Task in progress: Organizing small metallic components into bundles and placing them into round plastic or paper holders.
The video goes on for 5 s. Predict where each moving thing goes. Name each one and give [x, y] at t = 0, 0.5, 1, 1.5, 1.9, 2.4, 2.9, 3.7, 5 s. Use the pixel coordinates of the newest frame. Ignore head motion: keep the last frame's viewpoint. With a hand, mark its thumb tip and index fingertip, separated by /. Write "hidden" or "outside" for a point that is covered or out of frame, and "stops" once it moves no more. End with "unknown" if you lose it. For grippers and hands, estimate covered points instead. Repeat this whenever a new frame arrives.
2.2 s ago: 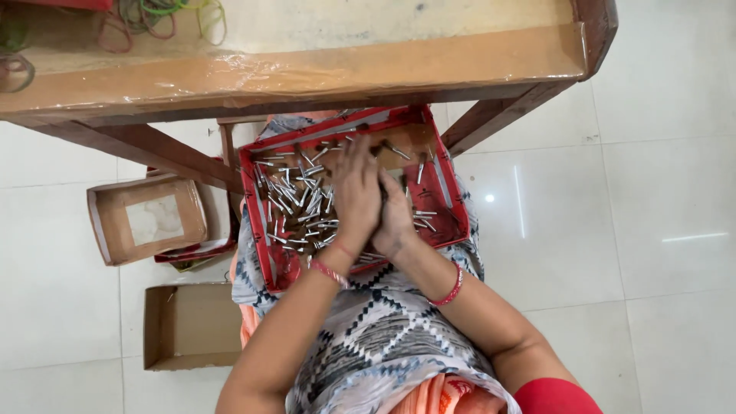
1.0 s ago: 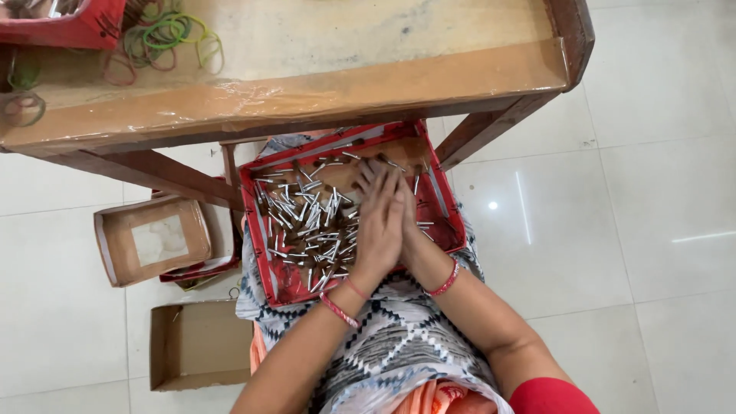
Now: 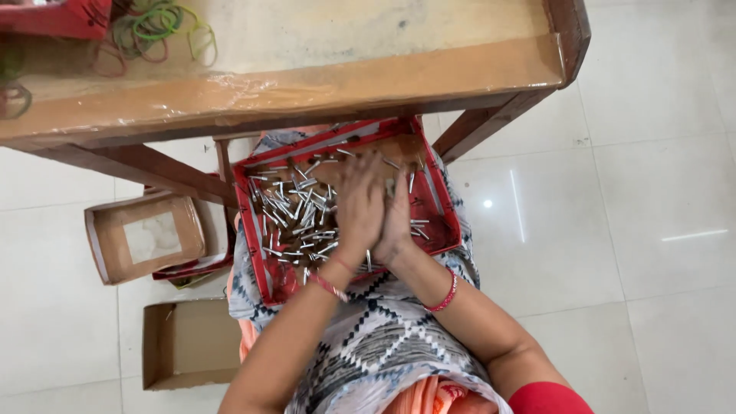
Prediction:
bundle of small metal-ferrule brush heads: hidden [370, 217] [350, 226] [349, 235] [357, 238] hidden hidden hidden hidden
left hand: [378, 179]/[376, 153] [359, 168]/[359, 148] [335, 208]/[353, 165] [326, 226]/[353, 174] [348, 226]/[367, 179] [375, 188]/[380, 163] [386, 192]/[392, 168] [397, 198]/[402, 172] [301, 194]/[306, 176]
right hand: [406, 171]/[366, 170] [390, 184]/[372, 175] [392, 206]/[348, 188] [404, 221]/[351, 191] [400, 220]/[351, 198] [398, 188]/[368, 181] [408, 173]/[370, 163] [414, 179]/[383, 163] [384, 197]/[369, 187]

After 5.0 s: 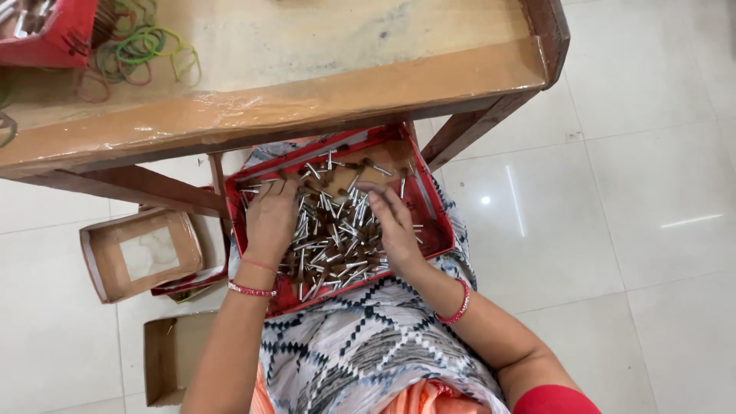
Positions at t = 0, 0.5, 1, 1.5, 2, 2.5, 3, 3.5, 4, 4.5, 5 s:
bundle of small metal-ferrule brush heads: hidden outside outside outside outside [293, 21] [312, 16] [305, 41] [287, 32] [317, 16] [338, 244]
left hand: [292, 198]/[296, 179] [304, 207]/[302, 186] [320, 241]/[317, 222] [312, 260]/[314, 236] [313, 251]/[314, 228] [243, 115]/[238, 82] outside [189, 98]/[233, 75] [215, 200]/[239, 189] [232, 225]/[237, 210] [355, 268]/[339, 201]
right hand: [373, 197]/[358, 188] [351, 217]/[346, 204] [339, 237]/[338, 234] [350, 196]/[353, 198] outside outside outside [332, 90]/outside [318, 57]/[301, 10] [317, 50]/[317, 36] [333, 244]/[324, 233]

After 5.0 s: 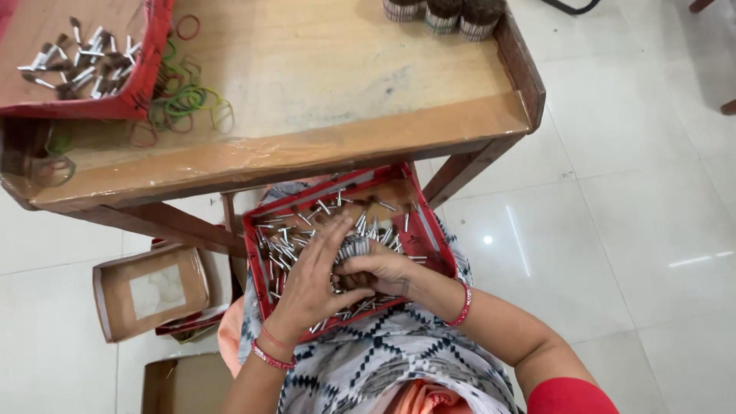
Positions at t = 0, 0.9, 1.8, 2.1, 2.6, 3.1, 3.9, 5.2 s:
bundle of small metal-ferrule brush heads: [354, 255] [337, 244] [341, 242] hidden hidden hidden hidden [338, 242]
left hand: [367, 285]/[352, 222] [276, 222]/[301, 197] [298, 210]/[318, 191] [364, 222]/[362, 201] [359, 223]/[356, 202] [353, 222]/[349, 201] [361, 221]/[358, 202] [297, 227]/[307, 199]
right hand: [345, 266]/[335, 257] [352, 221]/[328, 212] [354, 217]/[332, 216] [362, 220]/[339, 209] [358, 216]/[334, 212] [354, 214]/[333, 208] [359, 215]/[335, 208] [354, 216]/[327, 215]

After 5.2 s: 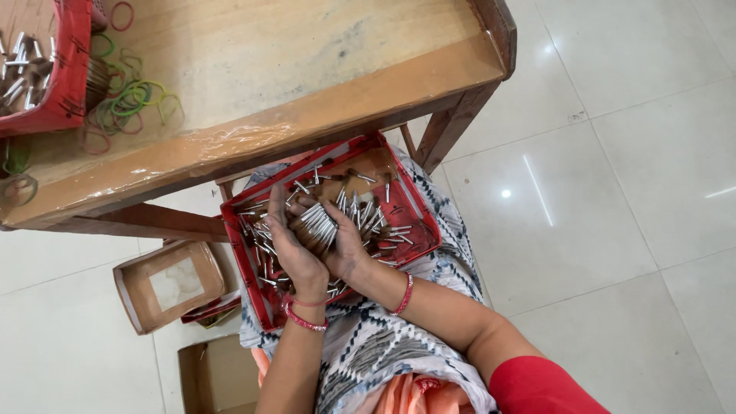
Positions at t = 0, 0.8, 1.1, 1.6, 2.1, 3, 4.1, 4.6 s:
bundle of small metal-ferrule brush heads: [314, 227] hidden hidden hidden hidden hidden [337, 220] [323, 219]
left hand: [264, 218]/[277, 187] [332, 207]/[333, 187] [323, 198]/[321, 179] [319, 201]/[314, 181] [309, 188]/[304, 169] [336, 198]/[334, 178] [330, 194]/[331, 174] [250, 233]/[262, 209]
right hand: [332, 197]/[304, 200] [338, 201]/[312, 193] [336, 196]/[315, 193] [334, 195]/[311, 191] [333, 197]/[310, 195] [342, 189]/[316, 183] [339, 198]/[305, 208] [335, 192]/[311, 194]

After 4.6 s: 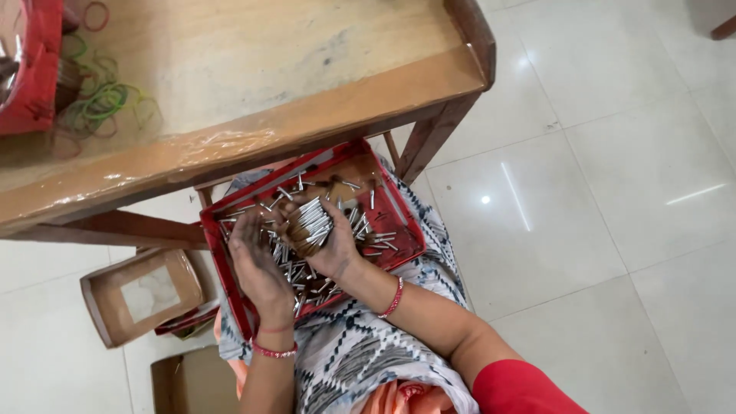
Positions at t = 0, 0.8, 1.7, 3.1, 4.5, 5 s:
bundle of small metal-ferrule brush heads: [309, 225] [306, 232] [308, 235] [340, 224] [318, 237] [314, 237]
left hand: [232, 240]/[245, 214] [265, 228]/[264, 209] [271, 224]/[276, 200] [318, 194]/[316, 175] [281, 229]/[277, 210] [261, 221]/[275, 195]
right hand: [322, 198]/[297, 200] [324, 197]/[300, 205] [320, 203]/[293, 207] [351, 197]/[321, 192] [335, 203]/[315, 209] [339, 203]/[306, 210]

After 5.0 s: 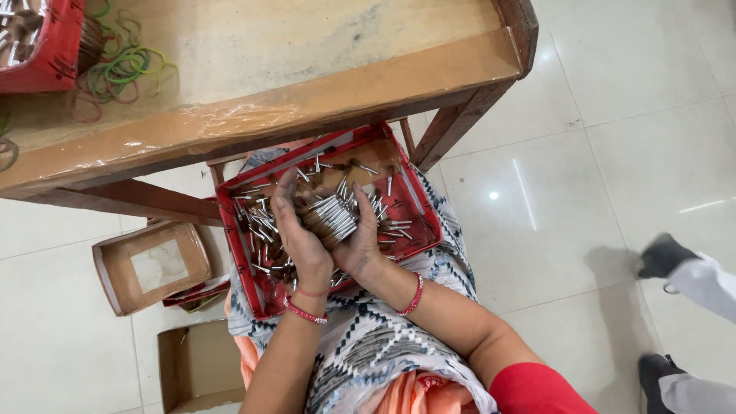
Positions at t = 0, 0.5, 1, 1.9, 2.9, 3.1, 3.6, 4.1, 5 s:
bundle of small metal-ferrule brush heads: [329, 220] hidden hidden hidden hidden hidden [348, 206] [345, 204] [339, 201]
left hand: [276, 199]/[292, 174] [347, 199]/[341, 177] [340, 172]/[337, 151] [366, 183]/[357, 156] [339, 161]/[334, 141] [348, 171]/[344, 150] [342, 166]/[338, 146] [346, 171]/[342, 151] [323, 236]/[312, 223]
right hand: [356, 186]/[322, 191] [349, 193]/[319, 184] [353, 178]/[327, 175] [366, 176]/[344, 157] [367, 173]/[338, 163] [358, 173]/[333, 166] [357, 173]/[331, 171] [360, 176]/[331, 167] [359, 172]/[325, 169]

